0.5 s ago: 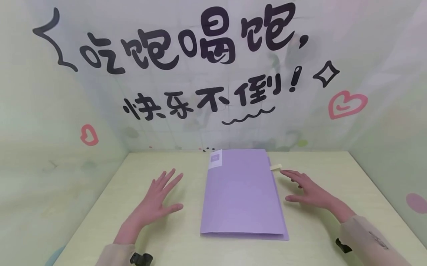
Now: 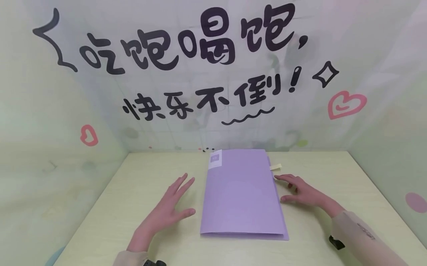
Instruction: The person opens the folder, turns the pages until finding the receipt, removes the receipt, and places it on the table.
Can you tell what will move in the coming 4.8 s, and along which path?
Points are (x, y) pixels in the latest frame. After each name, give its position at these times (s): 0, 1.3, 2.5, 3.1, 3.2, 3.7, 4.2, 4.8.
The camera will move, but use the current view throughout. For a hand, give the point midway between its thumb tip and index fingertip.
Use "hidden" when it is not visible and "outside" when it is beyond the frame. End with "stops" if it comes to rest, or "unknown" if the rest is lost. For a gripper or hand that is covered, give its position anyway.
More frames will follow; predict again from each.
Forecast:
purple folder: (242, 192) (241, 193) (242, 190) (235, 190) (234, 190) (227, 191) (216, 191) (208, 193)
left hand: (188, 194) (231, 220) (227, 221) (206, 214) (203, 213) (183, 209) (157, 206) (127, 203)

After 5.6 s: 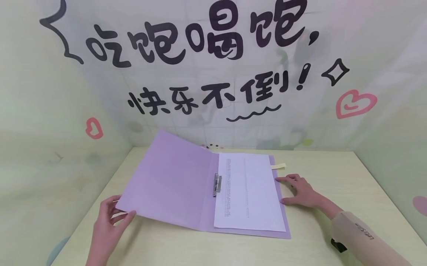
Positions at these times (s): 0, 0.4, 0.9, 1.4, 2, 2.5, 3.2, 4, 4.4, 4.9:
left hand: (122, 204) (122, 209) (124, 214) (126, 219) (127, 221) (136, 215) (136, 215) (141, 212) stops
right hand: (272, 190) (273, 190) (273, 190) (272, 190) (273, 190) (273, 189) (273, 189) (273, 189) (275, 185) (269, 160)

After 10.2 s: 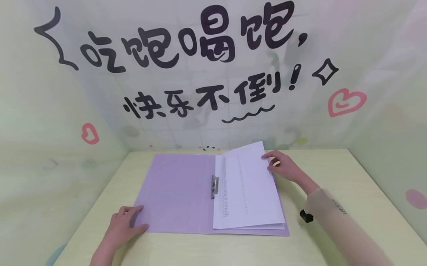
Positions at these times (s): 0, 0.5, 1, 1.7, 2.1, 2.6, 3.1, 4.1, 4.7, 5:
white printed page: (246, 185) (247, 181) (236, 177) (214, 177) (202, 182) (192, 187) (189, 190) stops
right hand: (260, 163) (253, 155) (238, 143) (205, 136) (187, 144) (175, 159) (172, 170) (173, 176) (174, 180) (174, 180)

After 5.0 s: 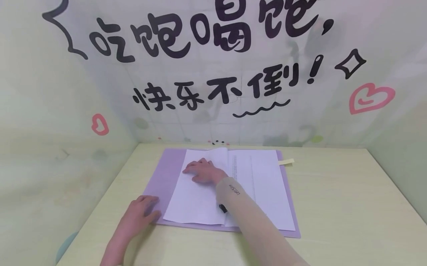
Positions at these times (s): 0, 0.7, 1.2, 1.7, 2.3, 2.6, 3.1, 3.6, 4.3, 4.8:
white printed page: (258, 188) (258, 188) (258, 188) (258, 188) (258, 188) (258, 188) (258, 188) (258, 188) (258, 188) (265, 193)
left hand: (154, 206) (172, 220) stops
right hand: (182, 175) (182, 175) (183, 175) (187, 171) (207, 157) (220, 157) (239, 159) (258, 167) (272, 168) (273, 171)

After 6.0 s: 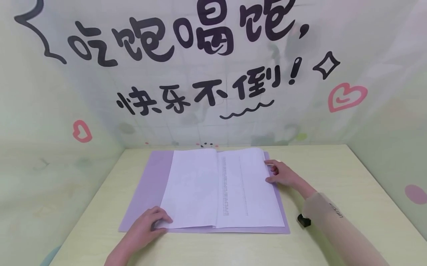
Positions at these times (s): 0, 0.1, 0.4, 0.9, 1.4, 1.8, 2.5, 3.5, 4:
white printed page: (246, 186) (246, 186) (246, 187) (248, 186) (248, 186) (249, 186) (251, 183) (243, 180) (225, 181)
right hand: (259, 171) (259, 170) (259, 170) (259, 168) (259, 166) (260, 167) (258, 159) (236, 137) (216, 132)

